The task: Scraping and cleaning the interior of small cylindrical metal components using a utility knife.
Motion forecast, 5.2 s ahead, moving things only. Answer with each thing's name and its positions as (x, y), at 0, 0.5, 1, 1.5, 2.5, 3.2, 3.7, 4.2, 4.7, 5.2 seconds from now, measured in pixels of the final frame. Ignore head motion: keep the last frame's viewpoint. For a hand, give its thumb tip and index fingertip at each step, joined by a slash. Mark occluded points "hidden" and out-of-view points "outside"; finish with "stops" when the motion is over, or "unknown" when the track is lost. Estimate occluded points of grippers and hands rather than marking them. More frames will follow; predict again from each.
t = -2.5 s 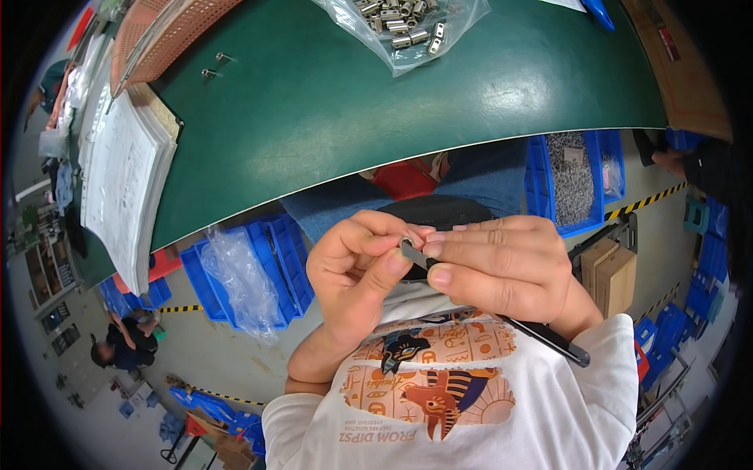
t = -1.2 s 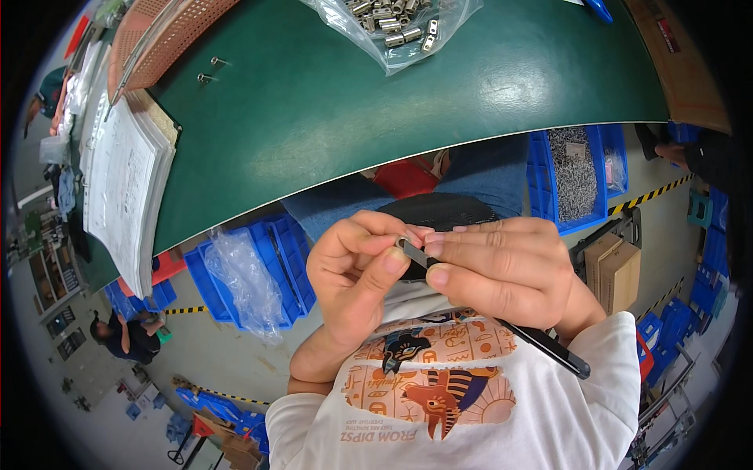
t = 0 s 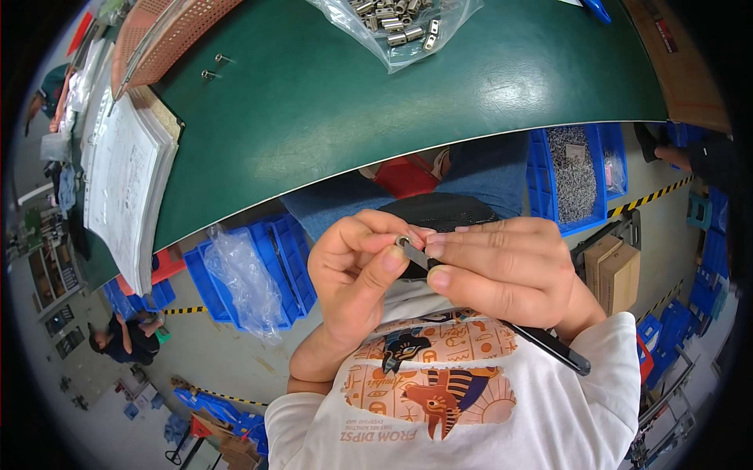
small cylindrical metal sleeve: (401, 241) (399, 240) (398, 242) (399, 243) (397, 242) (396, 239) (396, 241) (395, 242) (355, 151) (358, 163)
black utility knife: (499, 316) (499, 312) (495, 306) (491, 315) (496, 312) (484, 316) (488, 316) (497, 306) (488, 209) (477, 188)
right hand: (450, 283)/(441, 265) (450, 278)/(440, 259) (450, 274)/(440, 254) (444, 289)/(438, 268) (447, 282)/(436, 262) (442, 279)/(435, 260) (442, 283)/(435, 264) (443, 288)/(435, 266) (467, 232)/(448, 151) (461, 200)/(470, 159)

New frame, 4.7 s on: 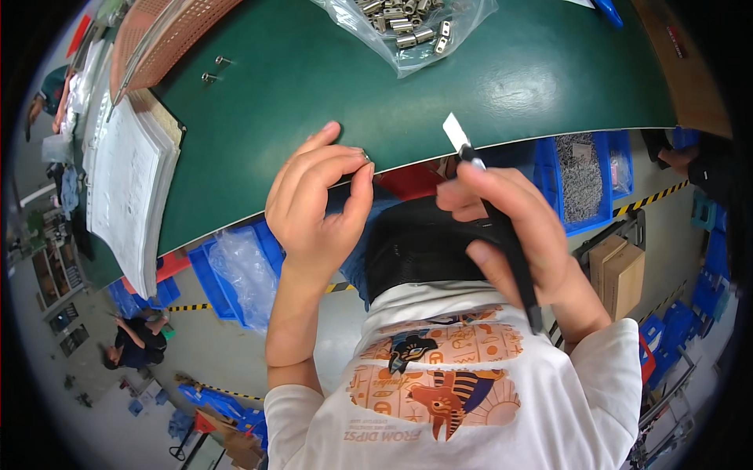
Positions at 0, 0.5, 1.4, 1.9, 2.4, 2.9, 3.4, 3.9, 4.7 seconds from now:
small cylindrical metal sleeve: (365, 156) (368, 169) (362, 183) stops
black utility knife: (500, 221) (488, 197) (433, 204) (429, 217) (428, 209) (428, 216) (428, 211) (430, 204) (425, 224)
left hand: (362, 163)/(357, 162) (357, 174)/(365, 164) (354, 181)/(359, 170) stops
right hand: (477, 241)/(462, 163) (471, 207)/(482, 167) (419, 207)/(415, 184) (396, 211)/(416, 214) (407, 201)/(408, 189) (408, 207)/(404, 191) (408, 205)/(402, 188) (413, 202)/(406, 180) (393, 219)/(409, 231)

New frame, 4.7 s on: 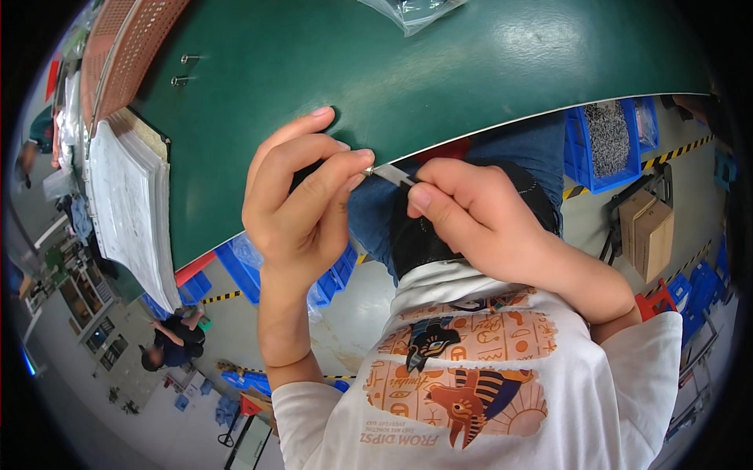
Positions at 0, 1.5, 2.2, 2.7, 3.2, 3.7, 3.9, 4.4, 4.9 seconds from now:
black utility knife: (449, 206) (449, 206) (453, 193) (455, 189) (468, 184) (452, 189) (458, 180) (454, 180) (450, 188)
left hand: (359, 165)/(365, 155) (353, 159)/(363, 151) (356, 164)/(366, 149) (364, 166)/(372, 149) (365, 166)/(378, 146) (363, 164)/(372, 150) (364, 162)/(369, 153) (364, 165)/(368, 154) (362, 163)/(361, 174)
right hand: (412, 204)/(433, 214) (423, 196)/(429, 203) (426, 183)/(427, 180) (424, 188)/(443, 193) (438, 181)/(458, 172) (435, 189)/(423, 163) (446, 186)/(432, 155) (441, 181)/(427, 156) (431, 188)/(430, 170)

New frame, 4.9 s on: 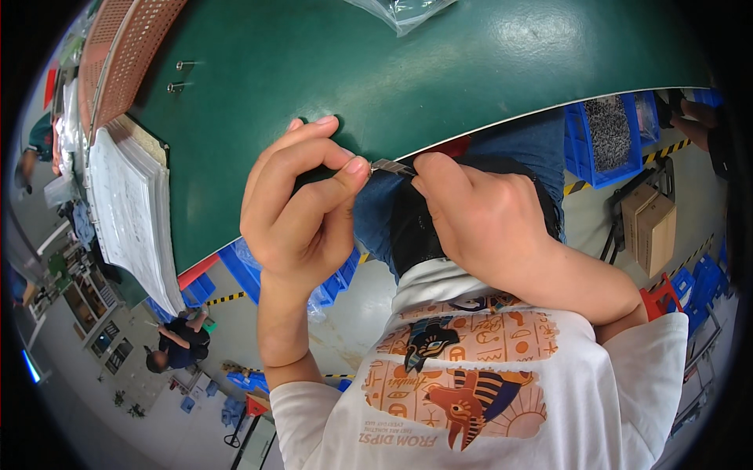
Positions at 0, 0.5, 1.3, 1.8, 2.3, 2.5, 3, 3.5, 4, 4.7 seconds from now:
small cylindrical metal sleeve: (369, 169) (365, 169) (369, 172) (363, 167) (398, 224) (406, 235) (409, 236) (409, 235) (416, 235) (401, 240)
black utility knife: (447, 188) (440, 215) (442, 217) (483, 184) (466, 212) (467, 216) (466, 214) (488, 176) (524, 215) (512, 207)
left hand: (357, 166)/(355, 177) (357, 165)/(352, 179) (356, 169)/(356, 180) (355, 167)/(350, 166) (407, 237)/(376, 227) (411, 238)/(380, 232) (410, 237)/(385, 237) (420, 247)/(394, 232) (428, 252)/(398, 236) (417, 254)/(384, 254)
right hand: (428, 188)/(426, 170) (415, 193)/(413, 197) (414, 193)/(415, 195) (445, 178)/(449, 156) (422, 226)/(414, 215) (428, 229)/(416, 220) (422, 229)/(415, 221) (449, 179)/(441, 161) (492, 229)/(486, 191) (493, 210)/(468, 185)

